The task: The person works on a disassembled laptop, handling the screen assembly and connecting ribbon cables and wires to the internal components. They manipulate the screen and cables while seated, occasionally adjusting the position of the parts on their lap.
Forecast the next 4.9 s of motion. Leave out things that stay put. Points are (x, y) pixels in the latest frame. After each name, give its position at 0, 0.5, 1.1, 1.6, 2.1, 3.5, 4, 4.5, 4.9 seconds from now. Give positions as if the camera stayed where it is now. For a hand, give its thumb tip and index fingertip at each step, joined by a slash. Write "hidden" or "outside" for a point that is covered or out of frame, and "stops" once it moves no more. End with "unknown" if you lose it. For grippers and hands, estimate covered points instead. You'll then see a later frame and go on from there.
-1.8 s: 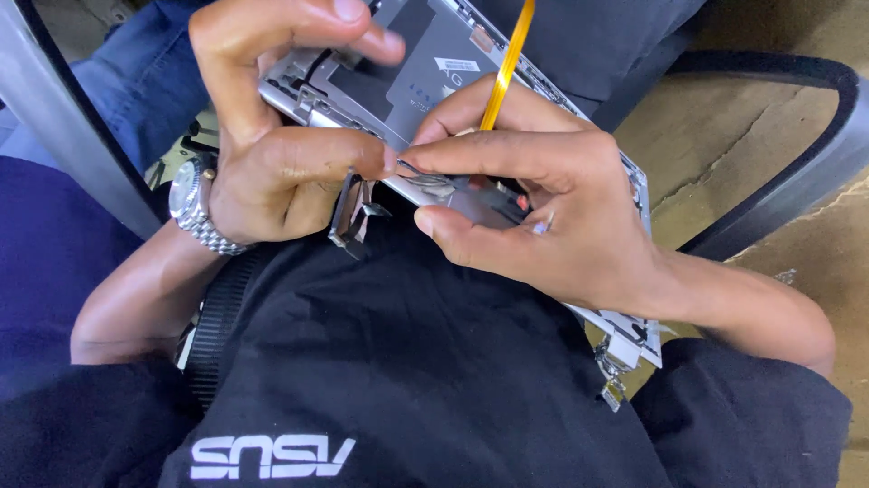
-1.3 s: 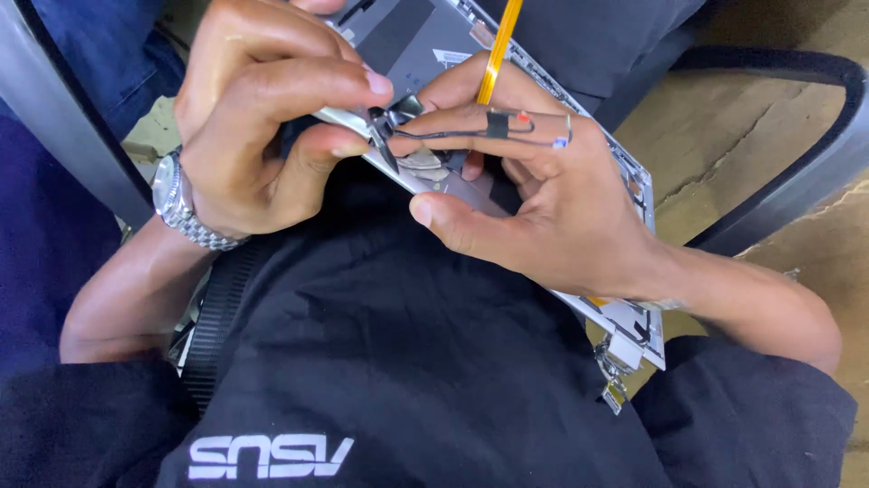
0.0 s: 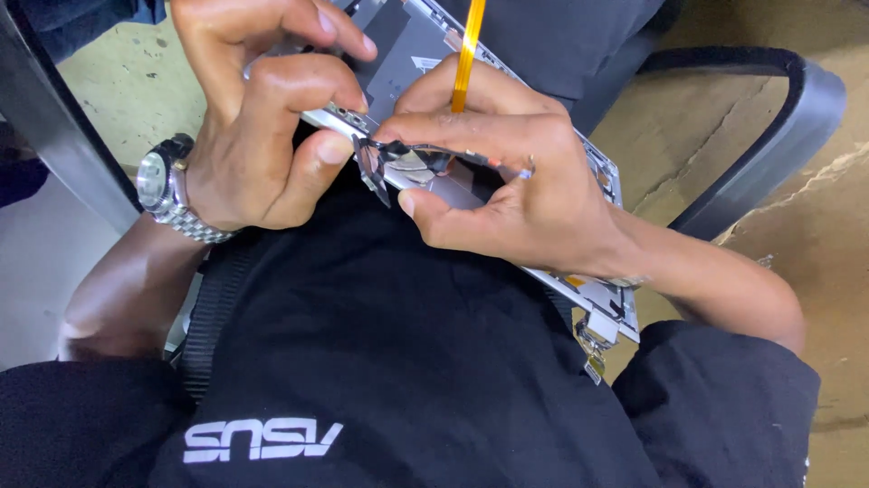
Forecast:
silver laptop screen lid assembly with hinges and cables: (459, 146) (457, 148) (471, 144) (480, 140) (479, 147) (473, 159) (464, 156) (463, 153) (467, 148)
left hand: (324, 138)/(352, 90) (322, 135)/(339, 83) (323, 141)/(316, 70) (321, 112)/(289, 29) (302, 140)/(344, 78) (314, 83)/(356, 116) (298, 76)/(352, 107) outside/(342, 91) (299, 10)/(339, 94)
right hand: (395, 187)/(378, 133) (396, 187)/(382, 140) (396, 185)/(373, 127) (404, 181)/(371, 99) (389, 191)/(371, 145) (399, 193)/(373, 129) (393, 184)/(375, 127) (388, 184)/(368, 119) (394, 145)/(364, 122)

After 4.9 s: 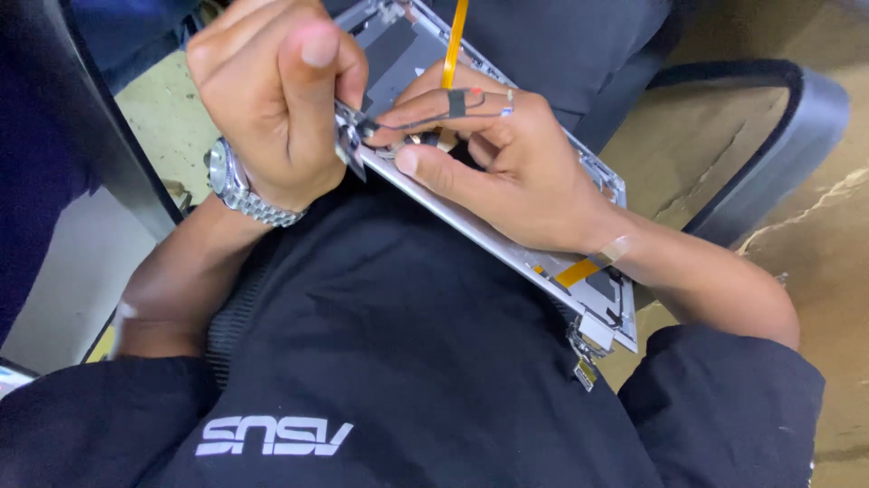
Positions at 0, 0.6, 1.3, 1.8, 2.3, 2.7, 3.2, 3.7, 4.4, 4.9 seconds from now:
silver laptop screen lid assembly with hinges and cables: (468, 156) (513, 184) (543, 217) (531, 167) (521, 154) (516, 178) (543, 214) (551, 218) stops
left hand: (307, 28)/(348, 106) (288, 0)/(360, 72) outside/(394, 66) (414, 10)/(422, 56) (461, 41)/(425, 59) (458, 72)/(426, 72) (464, 16)/(436, 70) (470, 31)/(435, 51) (474, 16)/(426, 63) (472, 13)/(431, 64)
right hand: (399, 154)/(371, 133) (401, 130)/(405, 131) (438, 160)/(418, 101) (449, 125)/(434, 61) (461, 91)/(442, 42) (452, 124)/(437, 66) (454, 147)/(429, 112) (465, 152)/(436, 117) (467, 147)/(440, 108) (464, 160)/(444, 104)

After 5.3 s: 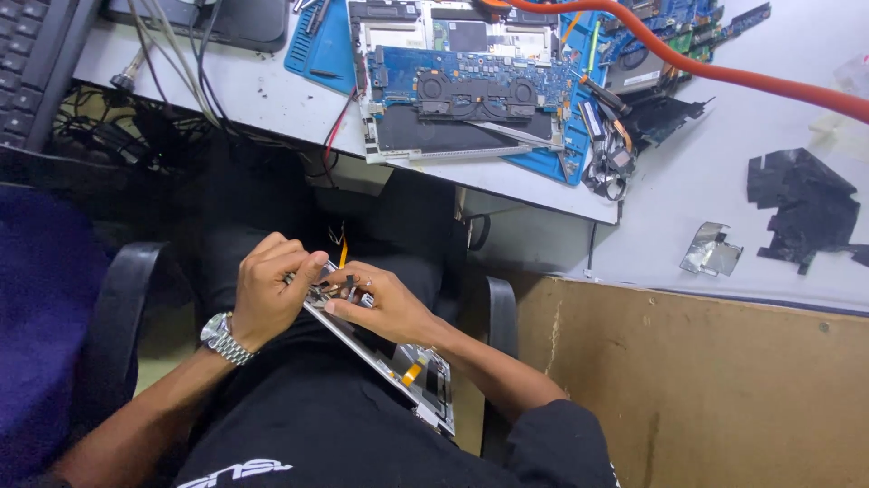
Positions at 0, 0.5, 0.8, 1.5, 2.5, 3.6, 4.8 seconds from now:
left hand: (322, 255)/(309, 281) (323, 256)/(314, 279) (321, 254)/(310, 278) (314, 248)/(303, 278) (315, 251)/(302, 281) (324, 253)/(310, 280) (344, 256)/(337, 260)
right hand: (326, 306)/(320, 287) (324, 307)/(321, 295) (323, 309)/(325, 303) (317, 302)/(329, 313) (310, 309)/(301, 299) (314, 305)/(305, 303) (336, 284)/(326, 274)

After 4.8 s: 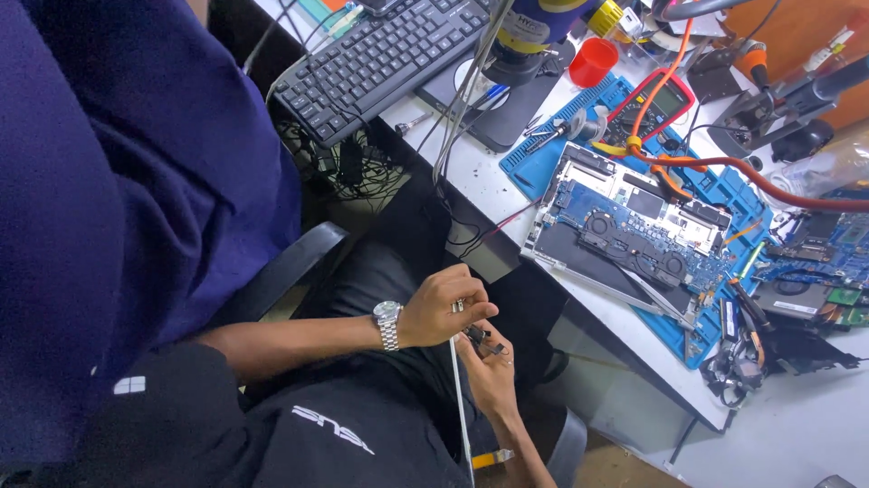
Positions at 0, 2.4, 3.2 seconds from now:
silver laptop screen lid assembly with hinges and cables: (462, 409) (507, 381) (480, 366)
left hand: (494, 313)/(475, 315) (551, 320)/(524, 310) (556, 273)/(551, 288)

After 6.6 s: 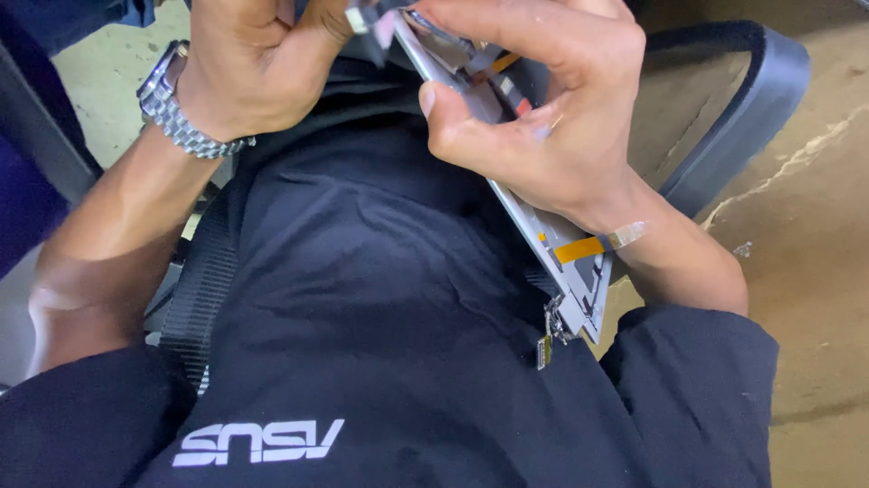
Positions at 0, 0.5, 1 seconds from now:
right hand: (439, 85)/(427, 20) (429, 95)/(416, 22) (409, 114)/(417, 63)

